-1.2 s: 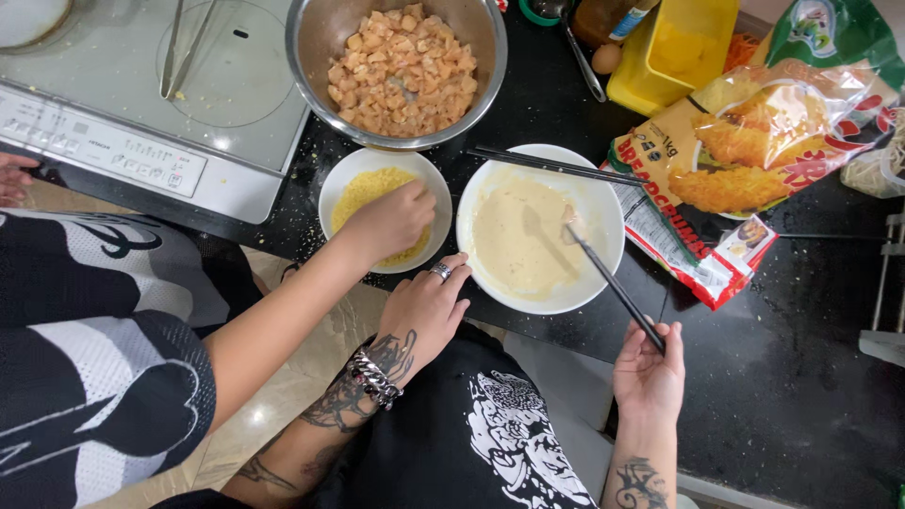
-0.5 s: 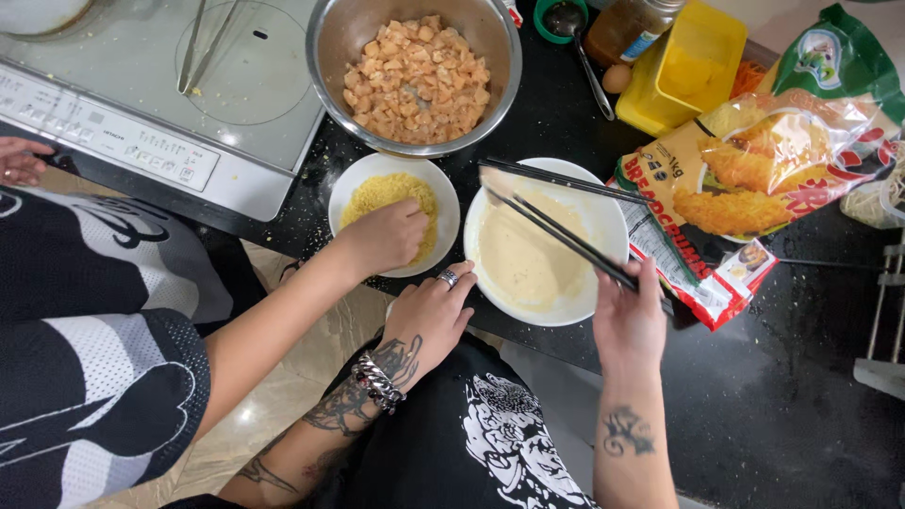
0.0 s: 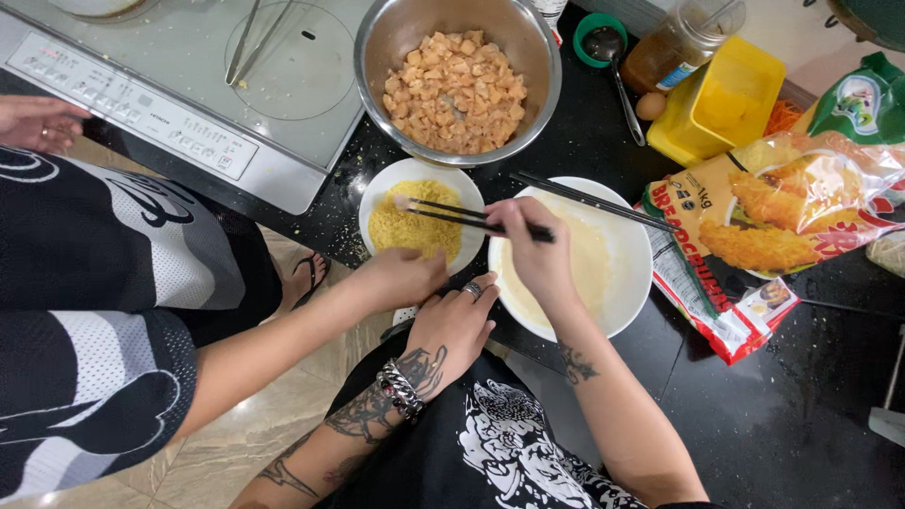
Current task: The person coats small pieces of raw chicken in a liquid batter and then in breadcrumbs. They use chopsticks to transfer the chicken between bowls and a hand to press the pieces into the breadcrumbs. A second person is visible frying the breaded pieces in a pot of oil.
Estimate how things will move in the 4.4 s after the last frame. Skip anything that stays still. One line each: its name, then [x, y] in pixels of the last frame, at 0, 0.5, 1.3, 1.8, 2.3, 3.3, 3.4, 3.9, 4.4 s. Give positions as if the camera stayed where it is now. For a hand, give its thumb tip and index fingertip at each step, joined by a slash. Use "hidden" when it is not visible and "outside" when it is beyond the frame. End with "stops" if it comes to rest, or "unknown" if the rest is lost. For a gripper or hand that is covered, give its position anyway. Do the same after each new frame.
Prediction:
pair of black chopsticks: [481, 221] [557, 228] [511, 92] [497, 69] [506, 61] [636, 326] [658, 323] [519, 120] [478, 72]
small raw chicken piece: hidden hidden hidden hidden [429, 60] [535, 274] stops
left hand: [430, 279]/[439, 260] [504, 320]/[506, 298] [450, 262]/[451, 258] [437, 232]/[449, 236] [503, 283]/[498, 239] [493, 304]/[485, 270] [496, 303]/[490, 267] [498, 297]/[494, 261] [497, 295]/[493, 256]
right hand: [506, 199]/[492, 214] [623, 229]/[590, 243] [508, 78]/[510, 76] [506, 28]/[500, 53] [544, 14]/[517, 45] [681, 327]/[651, 339] [712, 330]/[677, 338] [537, 101]/[529, 114] [468, 53]/[475, 56]

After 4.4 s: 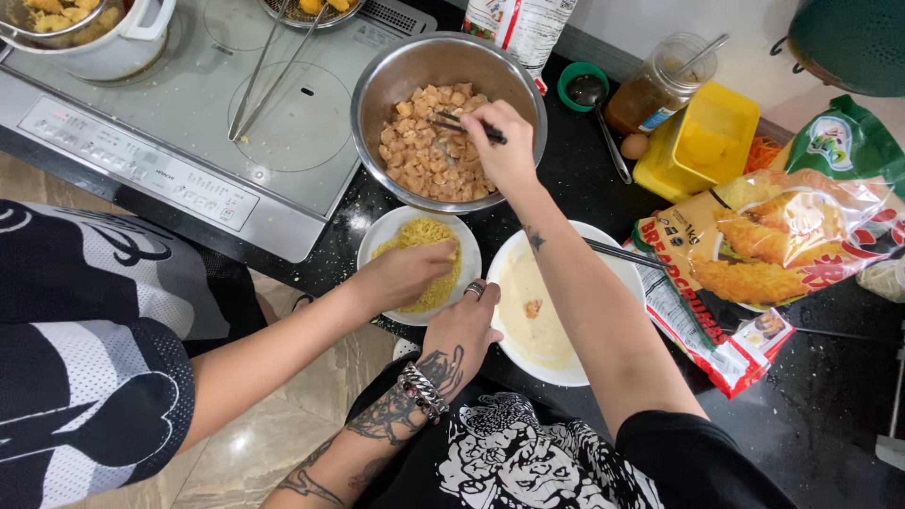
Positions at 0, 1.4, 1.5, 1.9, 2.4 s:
pair of black chopsticks: [470, 127] [587, 243] [519, 196] [462, 180] [497, 173]
right hand: [459, 111]/[466, 113] [625, 221]/[607, 235] [540, 185]/[534, 193] [454, 170]/[459, 172] [532, 154]/[512, 170]

